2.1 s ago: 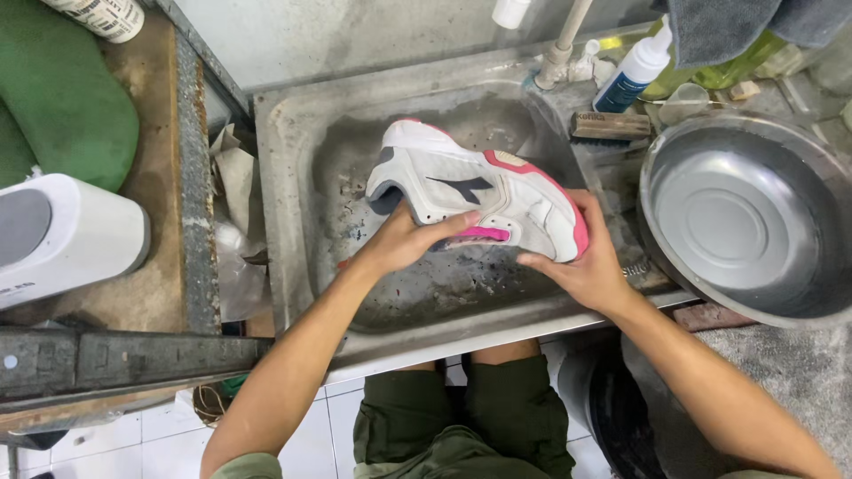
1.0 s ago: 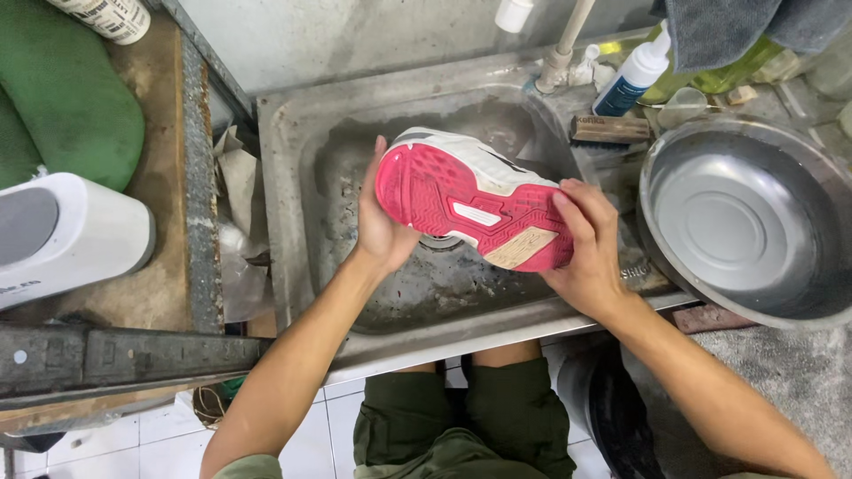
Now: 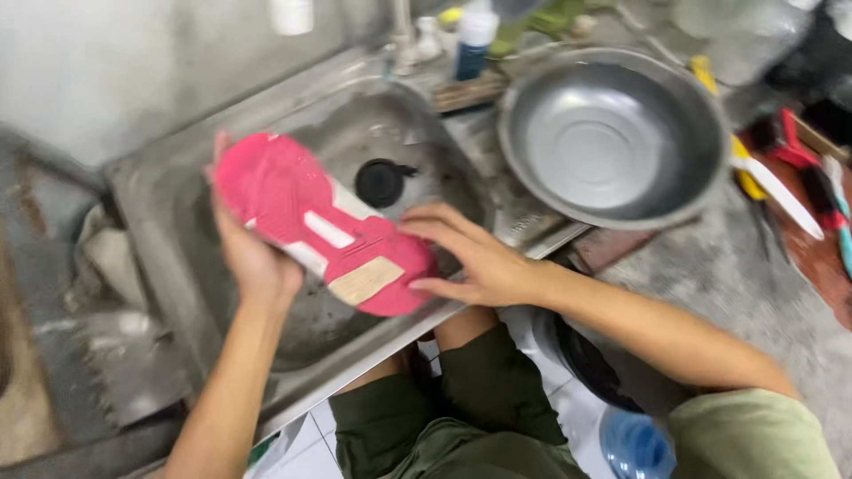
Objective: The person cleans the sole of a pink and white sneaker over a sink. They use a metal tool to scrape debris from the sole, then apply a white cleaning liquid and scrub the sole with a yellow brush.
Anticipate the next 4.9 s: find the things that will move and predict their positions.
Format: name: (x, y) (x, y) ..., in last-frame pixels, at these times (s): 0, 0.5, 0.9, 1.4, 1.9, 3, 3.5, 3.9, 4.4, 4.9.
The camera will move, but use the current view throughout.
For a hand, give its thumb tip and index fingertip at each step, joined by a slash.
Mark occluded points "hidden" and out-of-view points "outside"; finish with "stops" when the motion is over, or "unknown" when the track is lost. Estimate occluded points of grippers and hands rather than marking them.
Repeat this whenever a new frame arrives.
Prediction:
pink and white sneaker: (324, 224) (438, 204) (366, 215) (382, 203) (607, 218) (368, 225) (335, 230) stops
long metal tweezers: (768, 237) (768, 237) (768, 237) (768, 237) (770, 232) (695, 237) (408, 209) (397, 232) (401, 233) (405, 244)
left hand: (209, 178)/(231, 142) (362, 114)/(385, 101) (268, 134)/(294, 130) (288, 121)/(311, 120) (569, 108)/(582, 111) (293, 114)/(316, 120) (260, 146)/(279, 145) (249, 149)/(281, 142) (234, 151)/(272, 142) (237, 156)/(259, 144)
right hand: (411, 291)/(397, 234) (686, 274)/(683, 270) (681, 156)/(680, 151) (687, 101)/(695, 91) (775, 271)/(779, 270) (665, 254)/(655, 230) (400, 235)/(370, 221) (395, 256)/(384, 247) (402, 253)/(390, 249) (399, 249)/(395, 257)

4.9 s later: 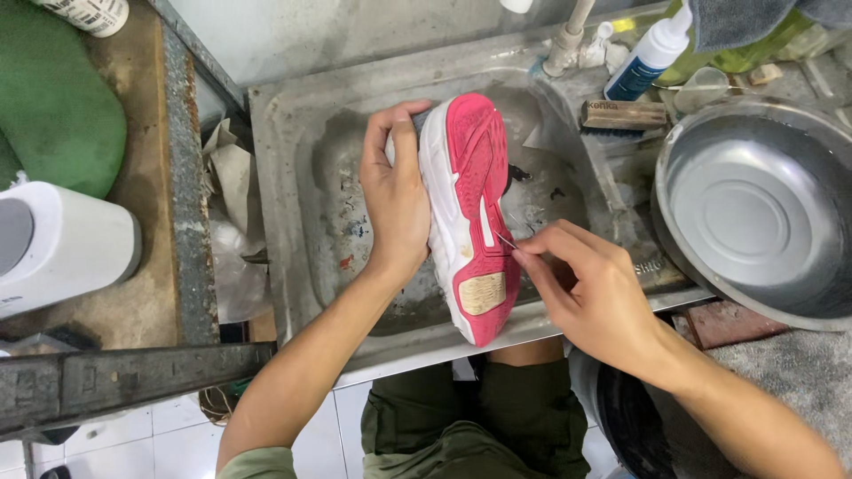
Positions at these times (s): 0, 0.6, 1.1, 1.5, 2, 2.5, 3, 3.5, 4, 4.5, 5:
long metal tweezers: (530, 254) (533, 230) (526, 251) (528, 254) (525, 251) (527, 255) (528, 246) (544, 245) (529, 254) (536, 218) (600, 248)
right hand: (526, 259)/(520, 266) (530, 248)/(526, 248) (528, 262)/(522, 264) (526, 259)/(520, 266) (518, 261)/(519, 263) (523, 271)/(525, 273) (523, 257)/(523, 260) (538, 252)/(538, 249) (528, 266)/(525, 273) (536, 242)/(532, 240) (555, 245)/(544, 263)

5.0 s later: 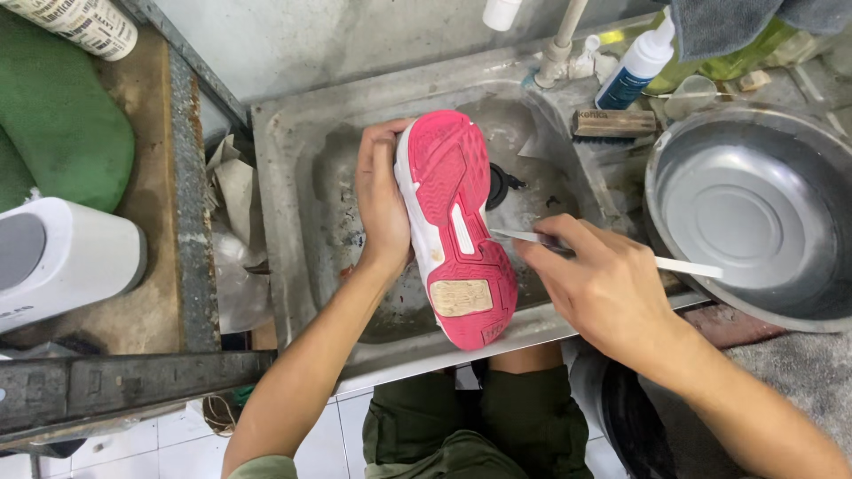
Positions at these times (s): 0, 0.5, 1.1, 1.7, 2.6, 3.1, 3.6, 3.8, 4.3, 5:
pink and white sneaker: (455, 228) (460, 231) (483, 236) (458, 229) (456, 227) (453, 225) (454, 224) (459, 228) (469, 234) (476, 234)
long metal tweezers: (586, 251) (623, 260) (639, 231) (596, 240) (523, 263) (513, 254) (594, 250) (618, 260) (643, 259) (630, 234)
left hand: (390, 143)/(413, 134) (392, 143)/(421, 138) (423, 141)/(454, 138) (393, 143)/(418, 134) (389, 147)/(407, 135) (385, 147)/(406, 140) (384, 135)/(409, 127) (388, 139)/(412, 128) (393, 150)/(424, 141) (406, 143)/(443, 135)
right hand: (545, 249)/(535, 268) (586, 261)/(542, 271) (560, 265)/(546, 269) (536, 259)/(541, 274) (520, 272)/(524, 286) (511, 264)/(511, 267) (538, 254)/(533, 265) (554, 261)/(544, 272) (568, 260)/(548, 273) (543, 259)/(544, 269)

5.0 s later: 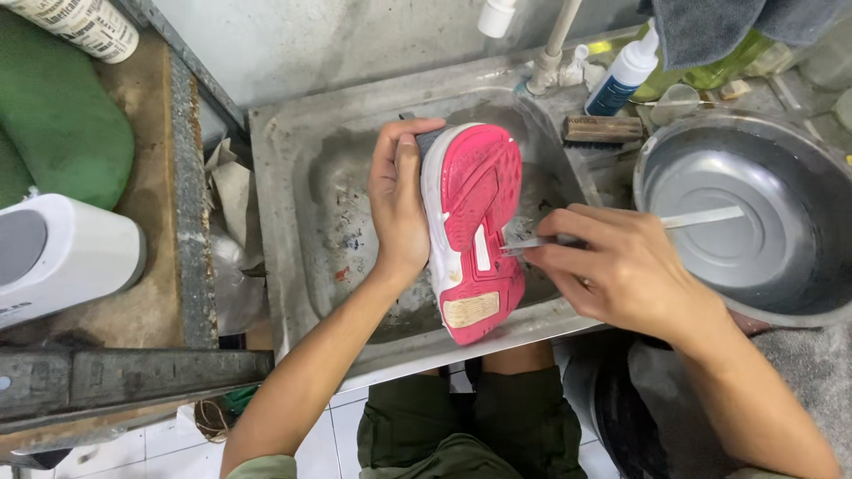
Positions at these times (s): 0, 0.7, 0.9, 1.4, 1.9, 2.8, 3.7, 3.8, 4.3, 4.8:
pink and white sneaker: (473, 232) (468, 230) (471, 230) (483, 233) (469, 228) (472, 232) (460, 228) (460, 229) (456, 225) (461, 232)
long metal tweezers: (619, 230) (621, 224) (626, 233) (637, 238) (598, 229) (564, 265) (510, 250) (510, 249) (505, 254) (540, 198)
left hand: (405, 143)/(440, 136) (404, 140)/(438, 133) (407, 140)/(441, 132) (419, 144)/(454, 136) (406, 138)/(439, 129) (414, 140)/(447, 133) (395, 142)/(426, 134) (394, 143)/(427, 134) (383, 147)/(415, 136) (390, 149)/(411, 136)
right hand: (537, 256)/(538, 265) (545, 250)/(550, 255) (538, 258)/(552, 265) (558, 259)/(551, 276) (532, 252)/(538, 265) (516, 316)/(495, 312) (515, 286)/(486, 257) (515, 285)/(486, 258) (505, 284)/(485, 256) (546, 231)/(534, 207)

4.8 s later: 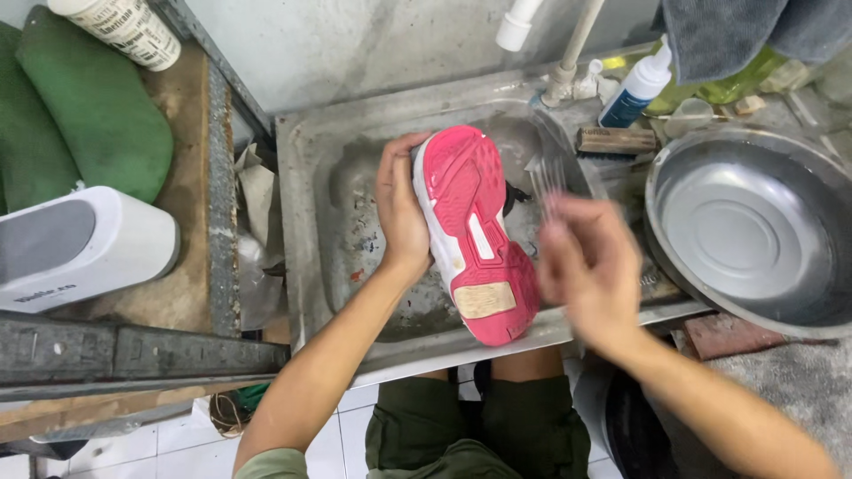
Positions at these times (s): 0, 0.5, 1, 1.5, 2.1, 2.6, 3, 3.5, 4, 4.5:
pink and white sneaker: (474, 234) (432, 215) (428, 222) (441, 231) (442, 231) (447, 234) (452, 237) (451, 236) (445, 232) (435, 222)
long metal tweezers: (551, 202) (507, 244) (505, 259) (534, 279) (519, 309) (522, 306) (555, 308) (508, 353) (501, 284) (506, 280)
left hand: (408, 154)/(429, 142) (377, 132)/(401, 127) (393, 141)/(420, 134) (396, 152)/(413, 161) (393, 156)/(414, 161) (399, 163)/(408, 184) (400, 164)/(416, 182) (400, 167)/(414, 183) (396, 158)/(417, 171) (381, 150)/(384, 170)
right hand: (556, 234)/(545, 211) (511, 267)/(491, 254) (511, 276)/(489, 271) (522, 301)/(493, 291) (524, 334)/(486, 326) (522, 328)/(485, 323) (466, 368)/(505, 333) (497, 388)/(497, 397) (517, 314)/(488, 270) (522, 307)/(489, 288)

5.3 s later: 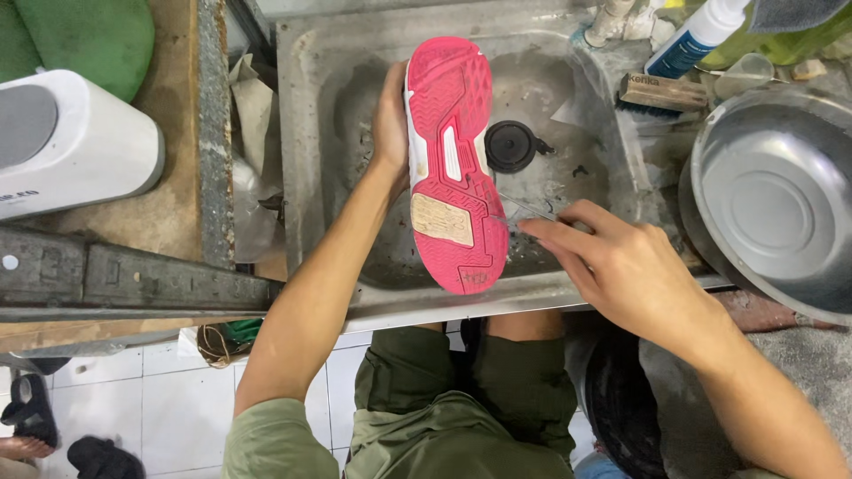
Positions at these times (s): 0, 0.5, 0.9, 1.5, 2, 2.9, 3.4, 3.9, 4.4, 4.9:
pink and white sneaker: (455, 165) (464, 167) (457, 169) (422, 148) (437, 162) (451, 161) (470, 172) (484, 174) (454, 176) (457, 177)
long metal tweezers: (539, 220) (543, 219) (532, 225) (560, 194) (544, 226) (517, 219) (517, 226) (511, 211) (552, 242) (549, 258)
left hand: (406, 75)/(420, 95) (412, 71)/(441, 67) (403, 76)/(425, 79) (356, 53)/(391, 61) (388, 64)/(404, 77) (405, 72)/(431, 57) (429, 77)/(459, 63) (444, 69)/(477, 65) (416, 82)/(441, 86) (418, 86)/(446, 98)
right hand: (559, 252)/(526, 229) (559, 255)/(530, 227) (528, 242)/(521, 237) (555, 217)/(555, 197) (536, 247)/(519, 229) (536, 249)/(513, 228) (532, 262)/(496, 239) (512, 252)/(501, 237) (561, 272)/(529, 257) (559, 287)/(526, 278)

